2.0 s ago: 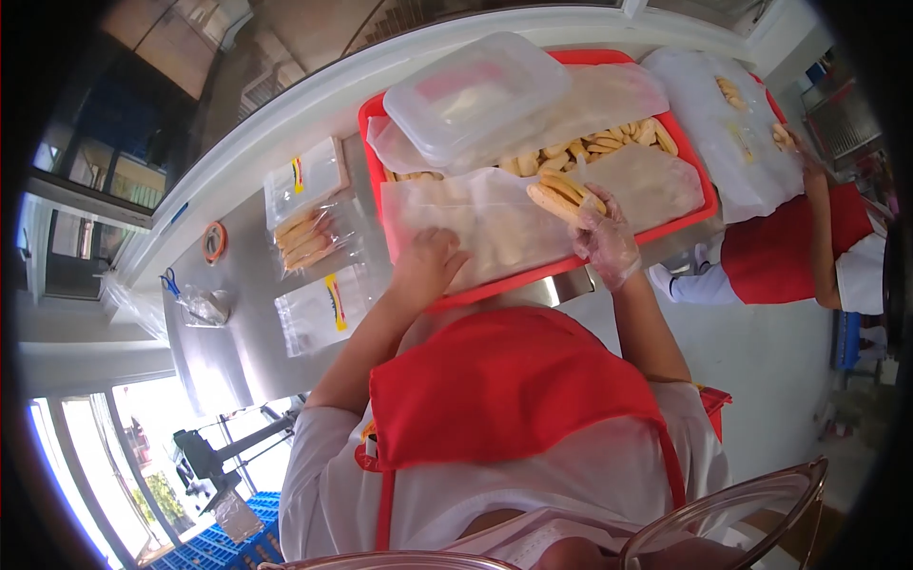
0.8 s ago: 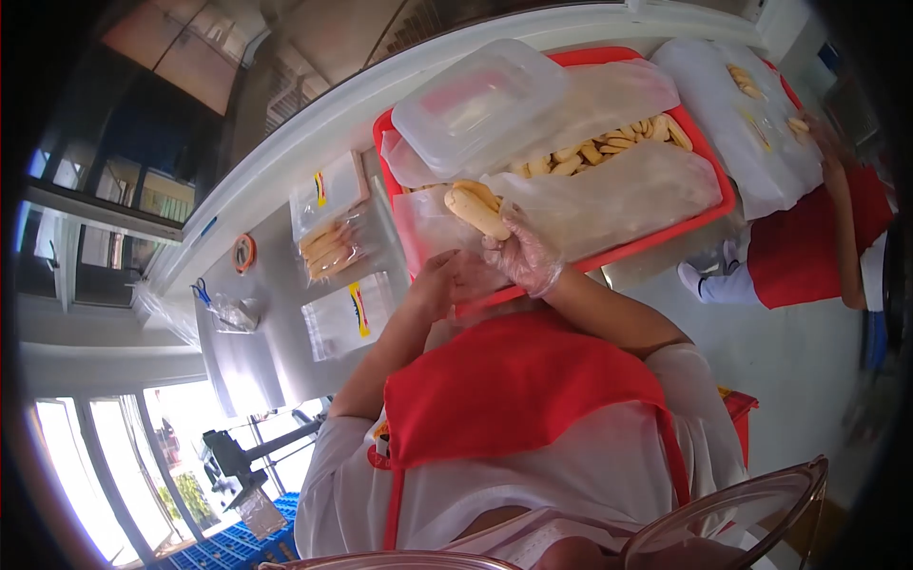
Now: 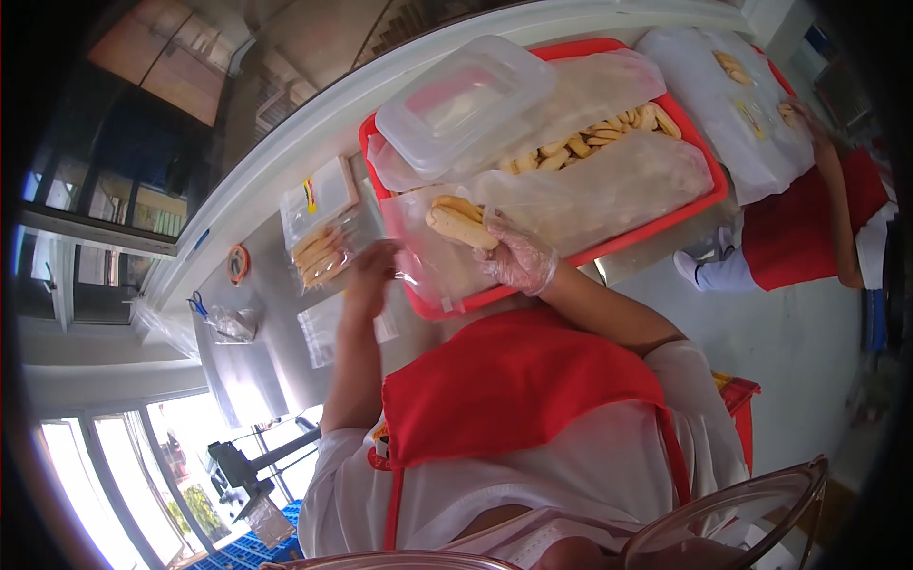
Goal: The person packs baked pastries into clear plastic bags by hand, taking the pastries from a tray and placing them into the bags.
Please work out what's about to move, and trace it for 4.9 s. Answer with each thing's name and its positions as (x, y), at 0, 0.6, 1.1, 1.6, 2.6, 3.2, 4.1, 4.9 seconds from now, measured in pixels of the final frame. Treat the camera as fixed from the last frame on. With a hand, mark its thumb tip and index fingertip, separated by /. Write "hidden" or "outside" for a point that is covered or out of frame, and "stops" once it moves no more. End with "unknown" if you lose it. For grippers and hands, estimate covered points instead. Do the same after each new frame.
bunch of oblong pastries: (462, 222) (489, 211) (527, 202) (530, 221) (484, 238) (506, 210) (511, 204) (522, 201)
clear plastic bag: (428, 271) (428, 240) (428, 226) (430, 226) (434, 232) (435, 244) (364, 280) (448, 236)
left hand: (384, 252)/(393, 245) (474, 252)/(470, 249) (487, 243)/(488, 234) (495, 233)/(503, 222) (415, 237)/(413, 220) (448, 269)/(438, 255) (358, 276)/(357, 272) (451, 258)/(444, 257)
right hand: (489, 223)/(476, 214) (517, 219)/(511, 202) (547, 221)/(549, 190) (548, 237)/(550, 208) (494, 248)/(488, 225) (523, 218)/(523, 194) (528, 216)/(532, 193) (537, 218)/(545, 191)

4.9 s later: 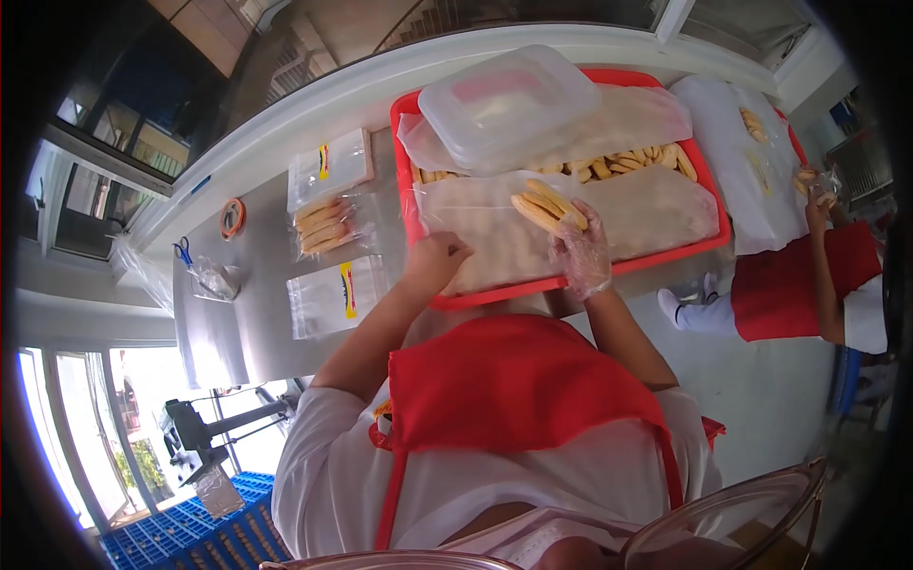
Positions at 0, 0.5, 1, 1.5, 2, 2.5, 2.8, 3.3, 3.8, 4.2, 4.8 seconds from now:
bunch of oblong pastries: (549, 208) (501, 235) (493, 230) (470, 216) (442, 202) (438, 201) (440, 200) (422, 212) (421, 215) stops
clear plastic bag: (468, 228) (448, 229) (426, 239) (443, 209) (454, 215) (449, 210) (445, 207) (425, 205) stops
left hand: (466, 250)/(459, 249) (462, 227)/(470, 215) (466, 234)/(476, 211) (493, 238)/(508, 217) (523, 249)/(534, 238) (422, 181)/(418, 159) (438, 189)/(447, 171) (410, 211)/(424, 192) (408, 207)/(424, 193) (412, 209)/(422, 196) (404, 209)/(416, 197)
right hand: (562, 228)/(572, 203) (518, 262)/(518, 237) (498, 251)/(499, 228) (492, 238)/(488, 212) (484, 212)/(477, 190) (455, 242)/(458, 191) (466, 240)/(463, 190) (589, 178)/(588, 174) (614, 164)/(614, 147) (605, 158)/(604, 143) (647, 149)/(649, 135)

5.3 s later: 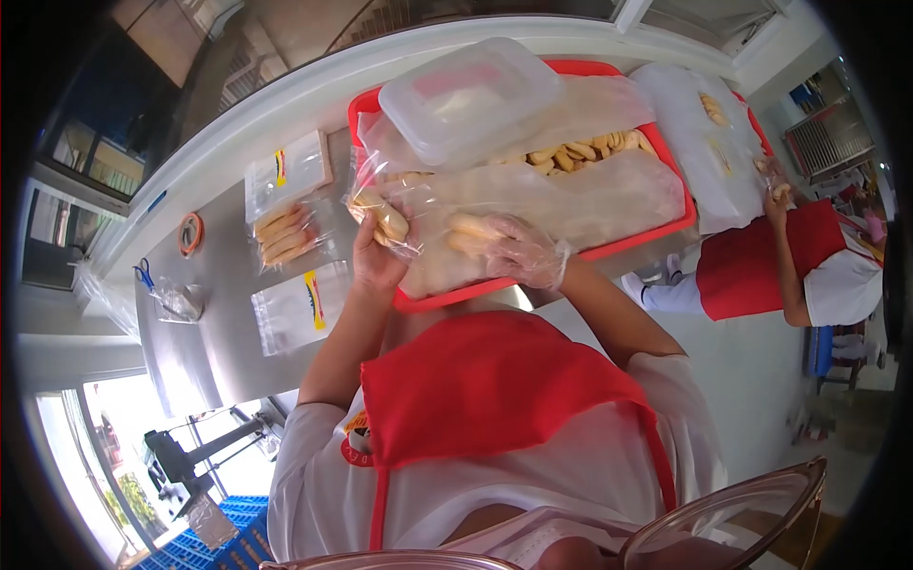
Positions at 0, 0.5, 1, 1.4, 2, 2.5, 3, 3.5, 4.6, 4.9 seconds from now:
bunch of oblong pastries: (381, 217) (381, 218) (382, 218) (381, 217) (371, 216) (366, 215) (373, 209) (390, 215) (444, 238) (451, 241)
clear plastic bag: (388, 211) (389, 214) (390, 213) (389, 213) (372, 209) (368, 209) (392, 195) (411, 198) (440, 210) (447, 220)
bunch of oblong pastries: (475, 234) (477, 238) (477, 236) (474, 250) (470, 235) (459, 247) (467, 210) (448, 193) (454, 193) (442, 201)
left hand: (366, 213)/(379, 196) (369, 212)/(380, 198) (370, 214)/(382, 200) (370, 213)/(383, 198) (356, 214)/(372, 196) (351, 214)/(367, 199) (364, 207)/(375, 182) (394, 206)/(411, 183) (374, 213)/(400, 189) (407, 223)/(406, 191)
right hand: (493, 258)/(482, 237) (495, 237)/(501, 220) (497, 230)/(492, 208) (481, 264)/(466, 225) (476, 236)/(473, 205) (468, 267)/(458, 237) (476, 245)/(482, 202) (467, 225)/(472, 177) (487, 202)/(497, 156) (478, 208)/(484, 182)

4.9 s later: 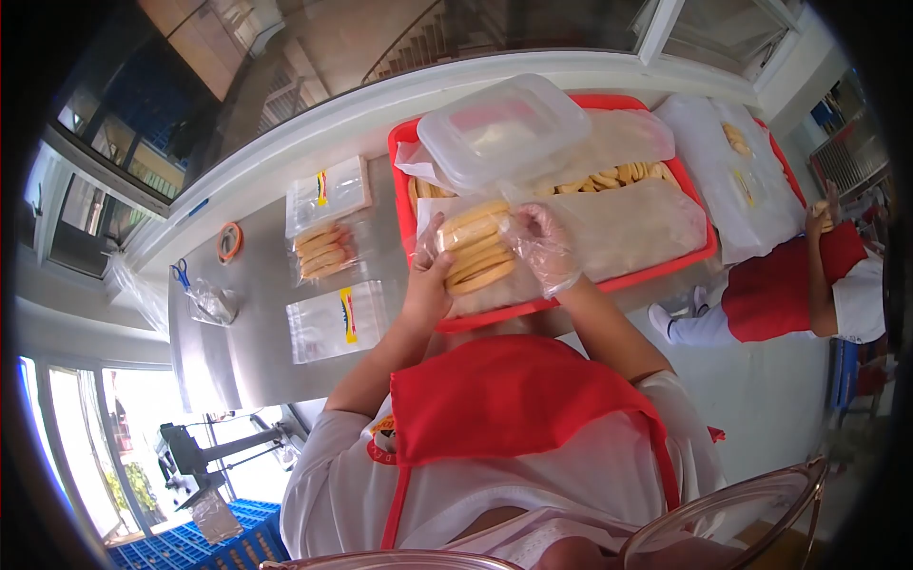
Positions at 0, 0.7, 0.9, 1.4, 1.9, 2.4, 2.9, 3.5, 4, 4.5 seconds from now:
bunch of oblong pastries: (481, 265) (486, 268) (482, 276) (453, 289) (310, 259) (315, 259) stops
clear plastic bag: (478, 245) (481, 250) (476, 259) (447, 272) (310, 249) (338, 246) (328, 249) stops
bunch of oblong pastries: (474, 227) (473, 236) (462, 245) (430, 256) (301, 239) (310, 239) (319, 239) stops
clear plastic bag: hidden hidden hidden hidden (333, 320) (333, 320) (333, 320) (333, 320) (343, 288) (489, 258)
left hand: (441, 245)/(442, 217) (467, 266)/(442, 225) (459, 266)/(440, 232) (421, 269)/(424, 246) (298, 238)/(298, 230) (336, 246)/(317, 217) (380, 318)/(368, 303) (352, 311)/(347, 312) (359, 265)/(348, 277) (484, 247)/(477, 255)
right hand: (507, 235)/(513, 211) (511, 238)/(512, 223) (506, 243)/(504, 226) (509, 259)/(505, 243) (534, 247)/(534, 238) (534, 255)/(535, 238) (532, 260)/(533, 244) (531, 262)/(532, 247) (510, 274)/(508, 259) (501, 259)/(513, 255)

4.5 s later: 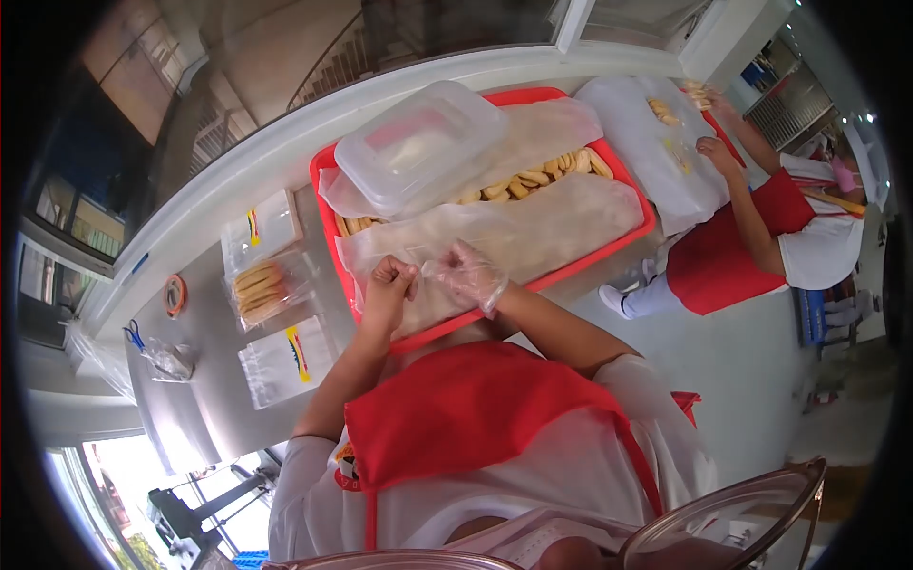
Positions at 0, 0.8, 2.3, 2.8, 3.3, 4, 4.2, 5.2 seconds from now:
clear plastic bag: (417, 278) (418, 269) (414, 279) (409, 270) (384, 274) (346, 289) (364, 281) (375, 279)
bunch of oblong pastries: hidden hidden (544, 178) (447, 267) (460, 264) (459, 249) (455, 249) (461, 260)
white parchment sheet: (506, 235) (488, 252) (475, 270) (499, 254) stops
left hand: (414, 265)/(408, 274) (405, 275)/(416, 264) (397, 269)/(401, 263) (379, 268)/(386, 252) (356, 279)/(364, 250) (379, 283)/(392, 260) (392, 278)/(401, 261) (394, 277)/(402, 259)
right hand: (433, 275)/(444, 268) (503, 218)/(509, 215) (550, 170)/(547, 154) (456, 280)/(450, 243) (472, 280)/(459, 245) (468, 252)/(457, 227) (465, 249)/(452, 233) (466, 282)/(478, 261)

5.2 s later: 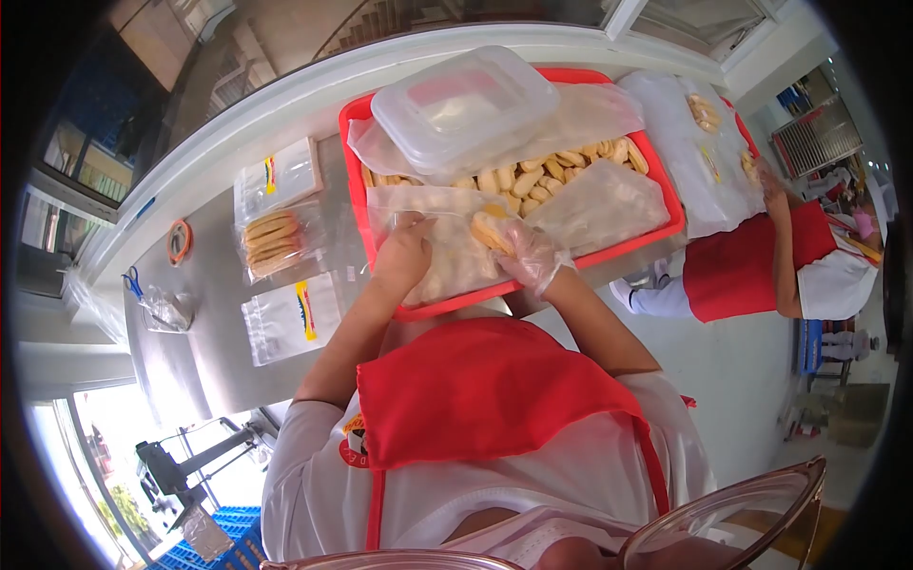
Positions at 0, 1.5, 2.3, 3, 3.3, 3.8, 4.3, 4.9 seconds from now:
clear plastic bag: (407, 239) (407, 241) (414, 243) (406, 209) (411, 203) (458, 203) (441, 240) (408, 255)
bunch of oblong pastries: (494, 231) (484, 221) (458, 247) (425, 226) (411, 221) (458, 185) (416, 240) (392, 257)
left hand: (421, 240)/(431, 222) (425, 234)/(434, 217) (427, 262)/(442, 225) (447, 271)/(471, 236) (463, 270)/(486, 231) (461, 255)/(459, 216) (403, 227)/(416, 206) (370, 239)/(390, 223)
right hand: (496, 254)/(511, 234) (486, 251)/(489, 214) (469, 250)/(462, 228) (462, 251)/(451, 222) (445, 268)/(431, 230) (482, 217)/(477, 182) (436, 268)/(428, 218) (540, 191)/(528, 176)

